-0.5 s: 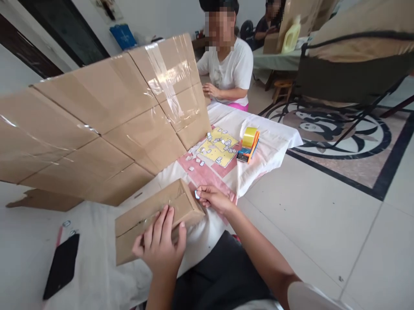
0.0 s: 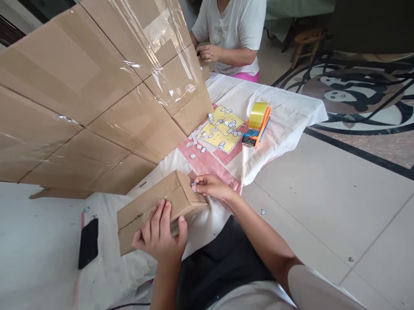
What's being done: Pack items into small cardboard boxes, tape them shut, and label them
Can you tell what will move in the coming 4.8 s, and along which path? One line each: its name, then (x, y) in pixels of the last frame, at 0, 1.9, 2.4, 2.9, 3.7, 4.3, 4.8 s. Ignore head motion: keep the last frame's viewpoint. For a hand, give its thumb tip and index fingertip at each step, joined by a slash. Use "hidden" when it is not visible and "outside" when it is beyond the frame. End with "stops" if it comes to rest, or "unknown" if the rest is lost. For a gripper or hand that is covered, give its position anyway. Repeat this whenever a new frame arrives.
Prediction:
small sealed cardboard box: (162, 211) hidden (256, 83) (243, 78) stops
small cardboard box with tape-covered flaps: (61, 193) (61, 193) (61, 193) (61, 193) (58, 173) (56, 181) (34, 205)
green and white packet: hidden hidden hidden hidden (88, 166) (88, 171) (84, 201)
left hand: (179, 216)/(168, 203) (171, 211)/(175, 207) unknown

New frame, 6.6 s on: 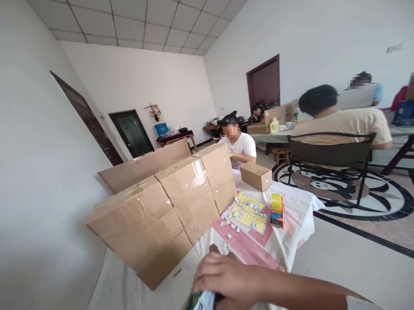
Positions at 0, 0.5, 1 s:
green and white packet: (201, 301) outside outside
right hand: outside/(189, 297) outside/(205, 308) outside/(199, 305)

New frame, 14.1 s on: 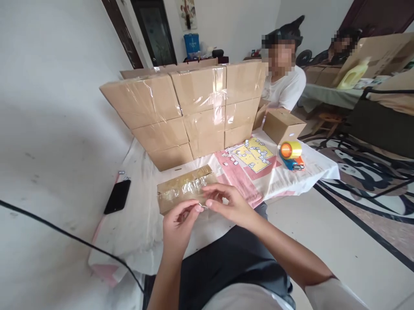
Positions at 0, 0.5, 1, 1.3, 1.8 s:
strip of clear tape: (202, 205) (188, 200) (181, 191) (183, 189) (187, 187)
left hand: (199, 206)/(197, 202) (188, 210)/(183, 199) (184, 201)/(177, 193) (186, 197)/(179, 189) (186, 194)/(173, 185)
right hand: (204, 200)/(202, 191) (190, 194)/(192, 181) (177, 174)/(179, 164) (184, 174)/(182, 166) (189, 173)/(184, 166)

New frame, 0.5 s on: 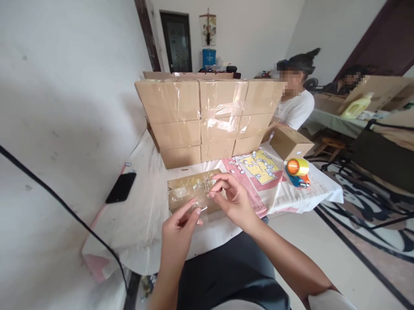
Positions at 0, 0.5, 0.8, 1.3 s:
strip of clear tape: (204, 198) (194, 189) (195, 188) (198, 187)
left hand: (202, 208)/(195, 198) (196, 200)/(188, 191) (198, 196)/(190, 188) (198, 194)/(184, 183)
right hand: (211, 192)/(214, 180) (193, 172)/(195, 163) (197, 174)/(196, 166) (202, 174)/(198, 166)

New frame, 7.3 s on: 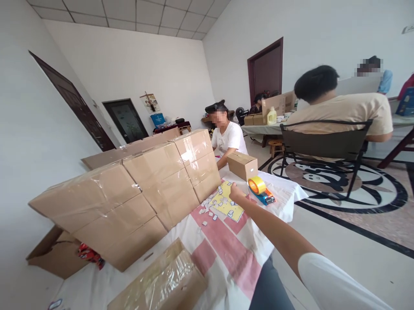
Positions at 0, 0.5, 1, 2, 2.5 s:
small white label: hidden hidden (223, 198) (252, 220) (222, 235)

